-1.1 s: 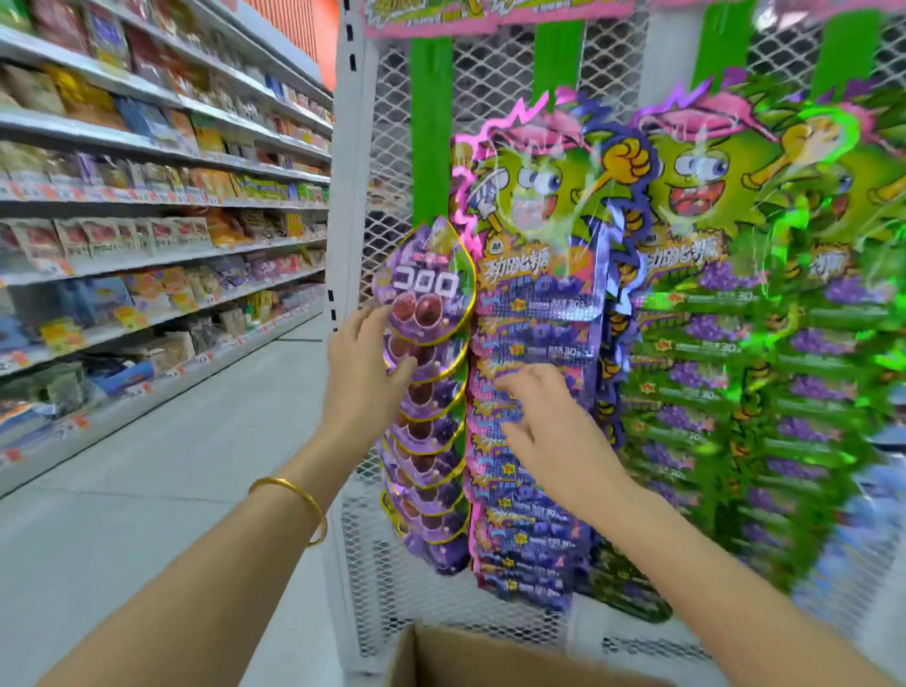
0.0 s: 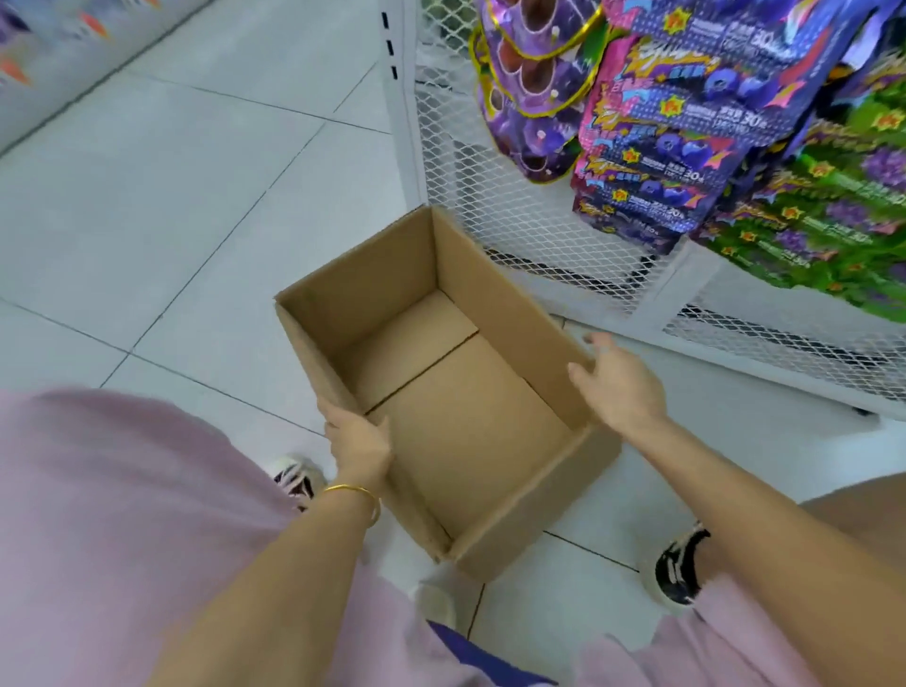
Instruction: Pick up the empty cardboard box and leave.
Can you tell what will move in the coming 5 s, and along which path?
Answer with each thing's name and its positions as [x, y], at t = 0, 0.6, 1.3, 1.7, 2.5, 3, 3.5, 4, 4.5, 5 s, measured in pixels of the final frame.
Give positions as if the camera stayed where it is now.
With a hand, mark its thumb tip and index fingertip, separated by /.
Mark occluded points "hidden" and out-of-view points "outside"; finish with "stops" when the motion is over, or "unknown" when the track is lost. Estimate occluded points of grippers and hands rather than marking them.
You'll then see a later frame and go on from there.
empty brown cardboard box: [453, 394] [430, 355] outside outside outside outside outside outside outside outside
left hand: [388, 419]/[322, 400] [353, 412]/[322, 375] outside outside outside outside outside outside outside outside
right hand: [574, 363]/[592, 346] [517, 313]/[529, 312] outside outside outside outside outside outside outside outside

